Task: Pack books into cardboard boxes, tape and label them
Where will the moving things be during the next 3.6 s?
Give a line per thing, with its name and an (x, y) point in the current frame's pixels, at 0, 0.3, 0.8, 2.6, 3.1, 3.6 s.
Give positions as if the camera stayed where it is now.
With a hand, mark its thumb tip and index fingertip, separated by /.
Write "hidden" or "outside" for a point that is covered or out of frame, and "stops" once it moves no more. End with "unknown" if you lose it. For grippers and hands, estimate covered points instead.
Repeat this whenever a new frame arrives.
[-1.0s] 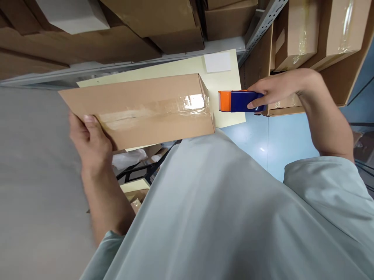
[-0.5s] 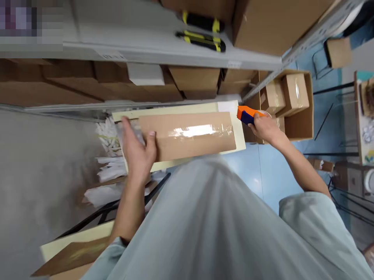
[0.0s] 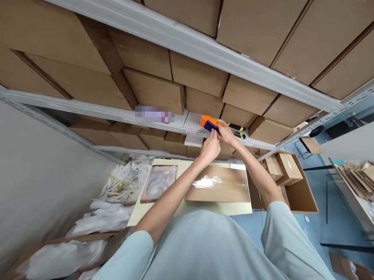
brown cardboard shipping box: (217, 184) (217, 184) (220, 178) (213, 176) (212, 166) (214, 171)
left hand: (218, 141)/(217, 130) (217, 145)/(216, 132) (202, 178)/(188, 167) (183, 169)/(188, 176) (171, 170)/(178, 174) (181, 173)/(184, 176)
right hand: (216, 132)/(215, 128) (210, 126)/(209, 123) (241, 174)/(249, 164) (235, 175)/(233, 177) (242, 178)/(238, 183) unknown

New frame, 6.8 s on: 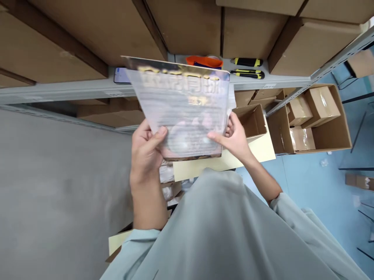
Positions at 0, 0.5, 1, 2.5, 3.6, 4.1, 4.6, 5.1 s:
brown cardboard shipping box: (250, 123) (229, 129) stops
book with translucent wrapping: (184, 109) (255, 74) (223, 136) (230, 132) hidden hidden hidden hidden
left hand: (167, 128)/(163, 121) (229, 138)/(222, 129) (224, 150)/(228, 147) (222, 141)/(215, 138) (218, 130)/(209, 121) (218, 130)/(209, 122) stops
right hand: (204, 137)/(213, 110) (262, 98)/(258, 93) (227, 134)/(224, 132) (247, 132)/(247, 137) (249, 122)/(248, 120) (248, 121)/(249, 119) (250, 129)/(251, 124) (250, 124)/(252, 114)

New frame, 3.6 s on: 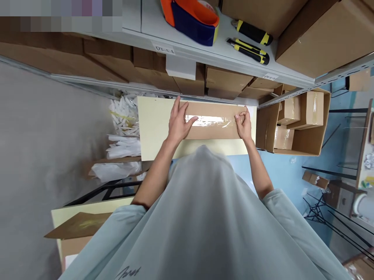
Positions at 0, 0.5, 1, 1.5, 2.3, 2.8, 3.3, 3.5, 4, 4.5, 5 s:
orange and blue tape dispenser: (191, 19) (191, 19) (191, 19) (191, 19) (191, 19) (181, 8) (168, 83) (173, 102) (188, 128) (182, 131) (190, 133)
left hand: (199, 117)/(190, 102) (199, 118)/(190, 104) (198, 123)/(190, 106) (197, 120)/(190, 107) (191, 81)/(196, 78) (177, 54)/(179, 48) (172, 112)/(173, 111) (167, 129)/(167, 123) (110, 152)/(110, 133) (119, 152)/(132, 160) (147, 148)/(145, 143)
right hand: (237, 116)/(237, 113) (237, 115)/(238, 113) (236, 124)/(239, 119) (238, 119)/(243, 108) (223, 71)/(228, 52) (194, 35)/(195, 19) (159, 110)/(171, 101) (160, 127)/(172, 120) (191, 139)/(194, 138) (200, 133)/(199, 131) (204, 134)/(201, 132)

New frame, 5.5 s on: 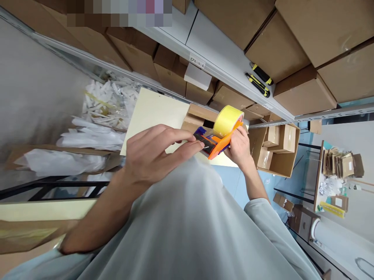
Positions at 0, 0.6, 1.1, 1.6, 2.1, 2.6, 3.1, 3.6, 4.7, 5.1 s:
brown cardboard shipping box: (202, 121) (202, 121) (202, 121) (202, 121) (202, 121) (202, 121) (202, 121) (234, 132) (217, 129) (215, 130)
orange and blue tape dispenser: (220, 135) (228, 139) (225, 125) (218, 128) (216, 128) (217, 129) (222, 130) (234, 131) (263, 145) (266, 149)
left hand: (195, 143)/(204, 148) (171, 122)/(171, 123) (182, 117)/(178, 118) (180, 119)/(176, 120) (186, 121)/(181, 121) (189, 121)/(187, 121) (187, 119)/(183, 118) (192, 120)/(189, 116) (184, 119)/(182, 115) (185, 120)/(184, 115)
right hand: (218, 139)/(218, 138) (229, 152)/(236, 150) (226, 133)/(232, 135) (219, 135)/(226, 137) (217, 135)/(224, 137) (217, 136)/(225, 139) (217, 138)/(223, 138) (230, 137)/(233, 138) (264, 151)/(265, 154) (266, 154)/(267, 156)

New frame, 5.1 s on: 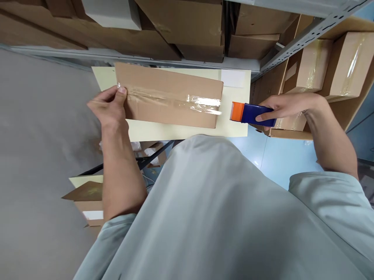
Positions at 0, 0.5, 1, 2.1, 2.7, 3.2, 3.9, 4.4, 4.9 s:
brown cardboard shipping box: (169, 96) (169, 104) (152, 105) (118, 111) (141, 104) (150, 106) (139, 101) (153, 101) (135, 104)
orange and blue tape dispenser: (253, 114) (237, 114) (223, 107) outside outside stops
left hand: (124, 92)/(119, 84) (122, 99)/(117, 94) (99, 102)/(93, 98) (53, 79)/(14, 33) (128, 103)/(86, 86) (108, 98)/(103, 90) (96, 121)/(88, 108) (120, 133)/(118, 126) (71, 100)/(77, 92)
right hand: (253, 124)/(265, 124) (231, 124)/(246, 125) (211, 117)/(218, 111) outside (161, 104)/(203, 91) (188, 105)/(201, 94) (187, 122)/(196, 114) (192, 134)/(195, 136) (197, 122)/(202, 115)

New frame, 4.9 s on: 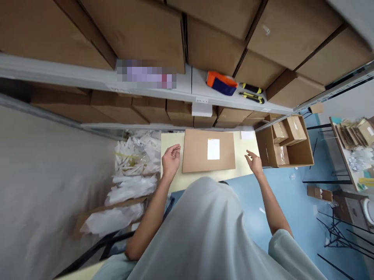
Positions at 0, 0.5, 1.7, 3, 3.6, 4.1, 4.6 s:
orange and blue tape dispenser: (222, 83) (219, 82) (252, 150) (250, 170) (244, 158) (243, 160) (243, 163)
left hand: (178, 150)/(180, 146) (225, 100)/(229, 94) (254, 156)/(247, 151) (243, 170)/(242, 172) (222, 167)/(219, 171) (217, 164)/(216, 165) (230, 155)/(218, 157)
right hand: (246, 155)/(245, 151) (226, 89)/(226, 83) (256, 159)/(246, 158) (255, 175)/(256, 172) (246, 164)/(248, 161) (244, 165)/(245, 161) (245, 168)/(246, 164)

